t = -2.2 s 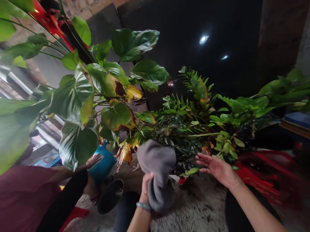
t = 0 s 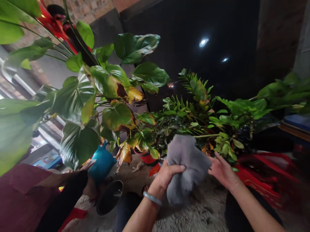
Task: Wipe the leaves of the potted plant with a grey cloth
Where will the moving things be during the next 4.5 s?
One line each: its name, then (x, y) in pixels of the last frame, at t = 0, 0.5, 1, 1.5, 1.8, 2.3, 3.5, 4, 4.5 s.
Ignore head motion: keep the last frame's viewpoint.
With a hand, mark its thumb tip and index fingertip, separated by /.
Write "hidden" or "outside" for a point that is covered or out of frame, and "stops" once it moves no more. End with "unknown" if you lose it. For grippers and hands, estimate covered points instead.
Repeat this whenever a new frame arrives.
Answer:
grey cloth: (186, 166) (187, 180) (185, 184) (176, 186) (148, 152) (143, 151) (152, 147) (159, 142) (172, 147)
left hand: (185, 167)/(183, 158) (185, 183)/(184, 176) (179, 187)/(178, 176) (169, 186)/(168, 175) (152, 154)/(150, 152) (145, 152)/(144, 154) (153, 150)/(152, 150) (159, 144)/(160, 143) (170, 151)/(173, 148)
right hand: (212, 151)/(200, 156) (212, 152)/(200, 156) (210, 152)/(200, 157) (209, 152)/(200, 157) (206, 153)/(198, 157) stops

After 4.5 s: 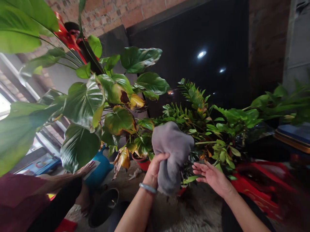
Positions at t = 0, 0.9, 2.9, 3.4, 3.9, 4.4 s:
grey cloth: (171, 153) (183, 195) hidden (156, 172) (163, 173) (180, 175)
left hand: (169, 157)/(172, 154) (179, 201)/(179, 186) unknown
right hand: (205, 161)/(195, 164) (201, 161)/(197, 167) (202, 161)/(193, 164) (198, 162)/(204, 166) (197, 167)/(199, 163) (197, 172)/(200, 169)

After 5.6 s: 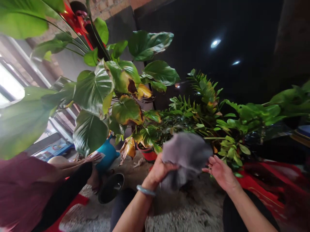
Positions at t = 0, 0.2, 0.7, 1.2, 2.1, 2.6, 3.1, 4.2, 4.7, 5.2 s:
grey cloth: (185, 158) (178, 155) (173, 144) (167, 147) (165, 179) (159, 152) (154, 147) (180, 135) (184, 133) (193, 148)
left hand: (180, 167)/(180, 159) (177, 161)/(177, 156) (173, 149)/(171, 145) (166, 153)/(163, 147) (164, 171)/(163, 170) (159, 155)/(158, 155) (157, 152)/(157, 150) (183, 141)/(179, 137) (187, 139)/(183, 136) (193, 153)/(191, 147)

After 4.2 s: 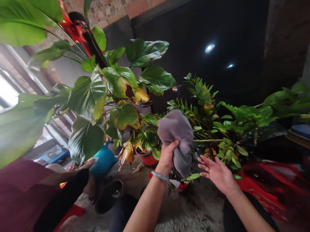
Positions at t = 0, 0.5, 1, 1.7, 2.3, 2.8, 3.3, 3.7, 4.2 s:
grey cloth: (178, 139) (182, 136) (191, 151) (163, 148) (157, 153) (148, 150) (158, 162) (184, 188) (188, 186)
left hand: (181, 144)/(178, 140) (185, 142)/(181, 139) (191, 156)/(190, 150) (165, 154)/(162, 148) (159, 158)/(158, 157) (149, 156)/(148, 155) (157, 169)/(157, 166) (178, 188)/(179, 176) (188, 179)/(188, 173)

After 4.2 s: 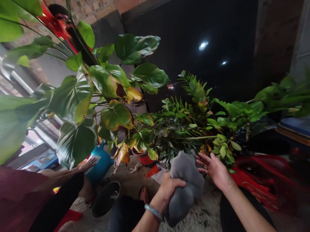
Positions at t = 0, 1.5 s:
right hand: (209, 152)/(199, 154) (187, 185)/(187, 182)

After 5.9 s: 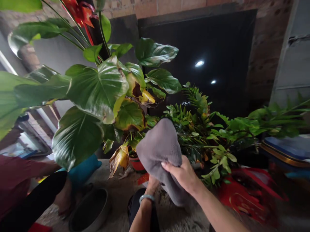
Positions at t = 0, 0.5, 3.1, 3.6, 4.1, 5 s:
grey cloth: (162, 156) (188, 162) (157, 155) (191, 152) (208, 160) (181, 193)
right hand: (163, 165)/(161, 166) (189, 164)/(188, 159) (160, 162)/(159, 163) (190, 154)/(190, 152) (206, 157)/(207, 154) (182, 184)/(183, 184)

